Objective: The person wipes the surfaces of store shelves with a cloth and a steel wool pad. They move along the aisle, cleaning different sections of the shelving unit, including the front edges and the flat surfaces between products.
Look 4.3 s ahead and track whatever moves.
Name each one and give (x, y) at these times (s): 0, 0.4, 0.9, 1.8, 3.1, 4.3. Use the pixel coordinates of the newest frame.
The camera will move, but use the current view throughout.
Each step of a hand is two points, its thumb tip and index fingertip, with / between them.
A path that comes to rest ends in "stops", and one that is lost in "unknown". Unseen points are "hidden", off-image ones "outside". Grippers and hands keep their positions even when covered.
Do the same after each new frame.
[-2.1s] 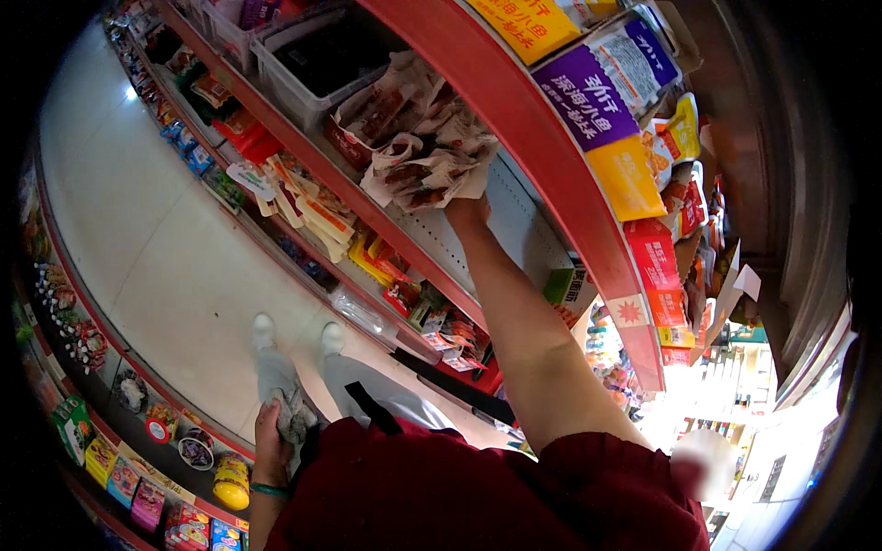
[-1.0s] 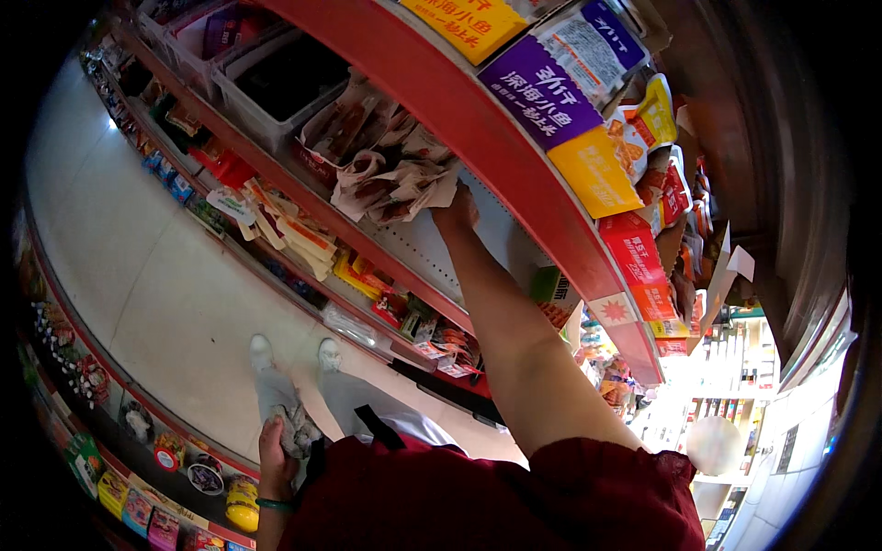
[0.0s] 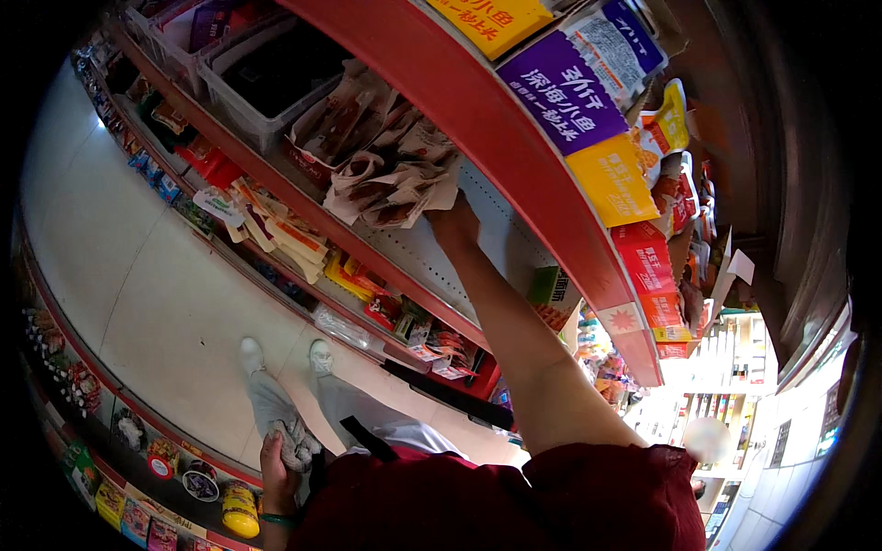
steel wool pad: hidden (450, 249) (510, 251) hidden (572, 204) (584, 169)
right hand: (429, 199)/(440, 190) (450, 255)/(463, 238) (508, 245)/(513, 250) (504, 164)/(515, 169) (556, 194)/(560, 200) (573, 170)/(581, 176)

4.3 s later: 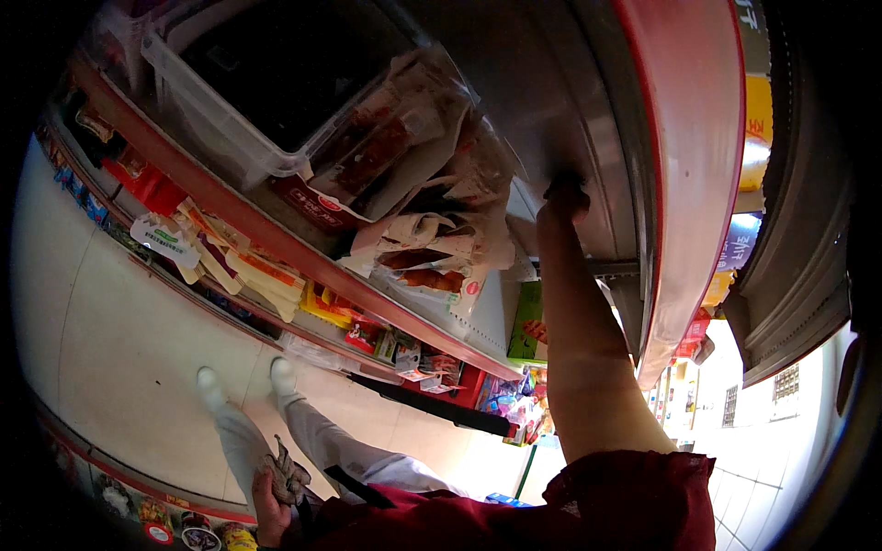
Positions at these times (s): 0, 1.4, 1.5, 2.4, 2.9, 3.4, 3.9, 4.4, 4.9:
steel wool pad: (565, 182) (533, 130) (544, 150) (529, 169) (539, 181) (552, 216) (534, 219) (503, 227) (494, 293)
grey cleaning cloth: (288, 477) (285, 474) (286, 473) (284, 471) (290, 472) (288, 470) (290, 466) (288, 464) (304, 436)
left hand: (277, 487)/(272, 468) (266, 469)/(271, 462) (268, 469)/(275, 462) (265, 468)/(272, 459) (272, 468)/(282, 460) (267, 464)/(273, 453) (270, 461)/(277, 452) (269, 458)/(276, 451) (290, 432)/(298, 412)
right hand: (555, 183)/(559, 187) (532, 146)/(538, 151) (536, 155)/(541, 160) (515, 164)/(521, 166) (525, 183)/(531, 186) (540, 200)/(544, 203) (520, 214)/(524, 216) (502, 225)/(508, 226) (487, 308)/(506, 277)

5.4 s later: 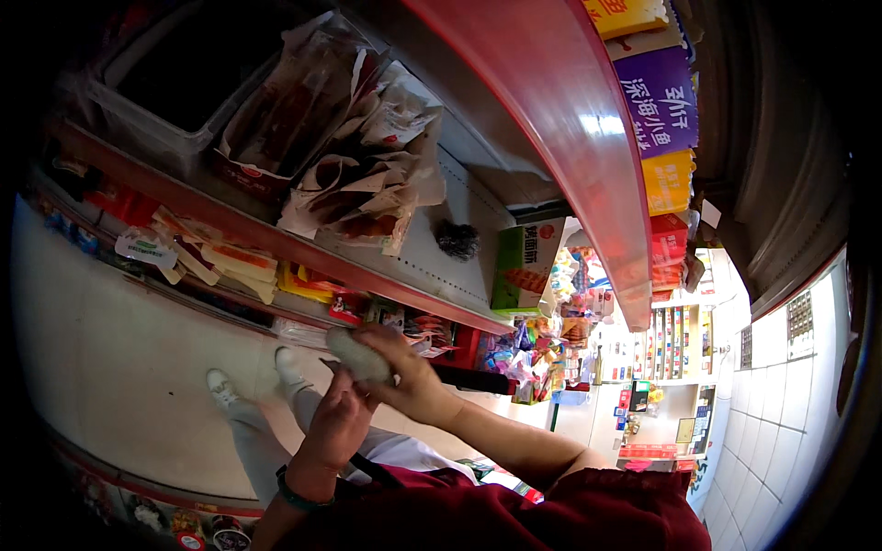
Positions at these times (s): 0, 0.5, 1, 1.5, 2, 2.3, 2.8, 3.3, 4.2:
grey cleaning cloth: (357, 355) (511, 168) (470, 113) (499, 88) (459, 71) (494, 97) (508, 87) (506, 92) outside
left hand: (345, 397)/(365, 341) (328, 417)/(344, 392) (297, 427)/(310, 418) (298, 423)/(310, 418) (289, 426)/(297, 420) (291, 423)/(300, 419) (286, 432)/(292, 432) (293, 426)/(297, 426) (298, 432)/(301, 433)
right hand: (365, 385)/(361, 330) (550, 132)/(554, 116) (479, 79)/(490, 67) (543, 93)/(554, 88) (471, 63)/(486, 54) (515, 90)/(528, 85) (515, 71)/(532, 68) (516, 92)/(529, 83) (422, 9)/outside

